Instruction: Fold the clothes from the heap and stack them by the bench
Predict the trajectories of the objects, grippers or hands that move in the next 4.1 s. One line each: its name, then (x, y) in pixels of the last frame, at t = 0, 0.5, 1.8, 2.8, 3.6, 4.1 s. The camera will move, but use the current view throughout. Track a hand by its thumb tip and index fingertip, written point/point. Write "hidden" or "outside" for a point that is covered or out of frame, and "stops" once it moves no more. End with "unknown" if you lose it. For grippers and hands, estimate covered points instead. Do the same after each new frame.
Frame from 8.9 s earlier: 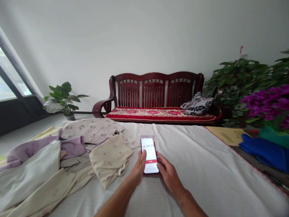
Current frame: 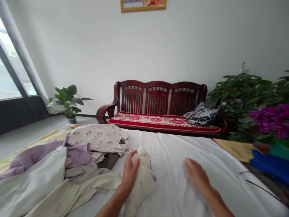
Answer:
cream patterned shirt with purple collar: (142, 180) (158, 181) (167, 179) (162, 177) (162, 177) (165, 187)
left hand: (138, 158)/(136, 152) (147, 156)/(149, 152) (127, 173)/(133, 172) (132, 156)/(133, 151) (138, 162)/(141, 162) (131, 158)/(132, 148)
right hand: (184, 162)/(182, 159) (162, 178)/(159, 168) (170, 177)/(168, 162) (177, 168)/(174, 161) (183, 163)/(179, 161) (198, 165)/(199, 162)

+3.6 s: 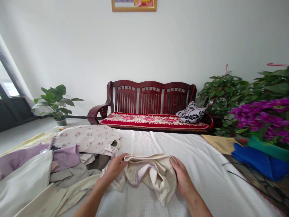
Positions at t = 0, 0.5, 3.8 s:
cream patterned shirt with purple collar: (151, 174) (155, 183) (155, 179)
left hand: (129, 161)/(132, 160) (123, 157)/(124, 148) (126, 138)/(126, 138)
right hand: (171, 159)/(167, 157) (185, 160)/(187, 157) unknown

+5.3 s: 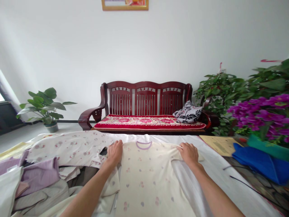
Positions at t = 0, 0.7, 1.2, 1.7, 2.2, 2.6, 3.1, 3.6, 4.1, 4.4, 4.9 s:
cream patterned shirt with purple collar: (149, 180) (154, 184) (154, 183) (154, 182) (152, 180) (153, 181) (152, 181) (156, 182) stops
left hand: (121, 144)/(122, 145) (146, 175)/(145, 162) (150, 216)/(154, 189) outside/(160, 211) outside/(172, 216) outside/(171, 216) outside/(167, 204) (148, 155)/(145, 154) (137, 154)/(137, 149) (133, 152)/(134, 145) (145, 160)/(143, 150)
right hand: (178, 147)/(180, 148) (166, 169)/(166, 159) (164, 180)/(161, 165) (188, 162)/(185, 158) (198, 156)/(207, 158) (182, 148)/(189, 140) (179, 161)/(175, 152) (176, 161)/(177, 150) (173, 165)/(169, 152) (175, 167)/(165, 156) (168, 166)/(163, 157)

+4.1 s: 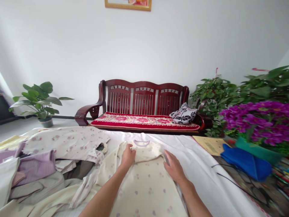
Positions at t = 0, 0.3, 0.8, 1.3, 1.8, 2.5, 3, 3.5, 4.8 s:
left hand: (132, 151)/(133, 146) (129, 149)/(130, 142) (140, 156)/(139, 147) (118, 161)/(126, 162) (112, 163)/(117, 165) (120, 148)/(123, 141) (122, 157)/(123, 148) (125, 158)/(128, 157) (128, 143)/(130, 142)
right hand: (166, 162)/(163, 150) (167, 164)/(159, 154) (161, 163)/(157, 155) (160, 163)/(158, 156) (160, 164)/(158, 156) (160, 162)/(158, 156) (151, 153)/(153, 155) (159, 148)/(159, 146) (160, 154)/(158, 148)

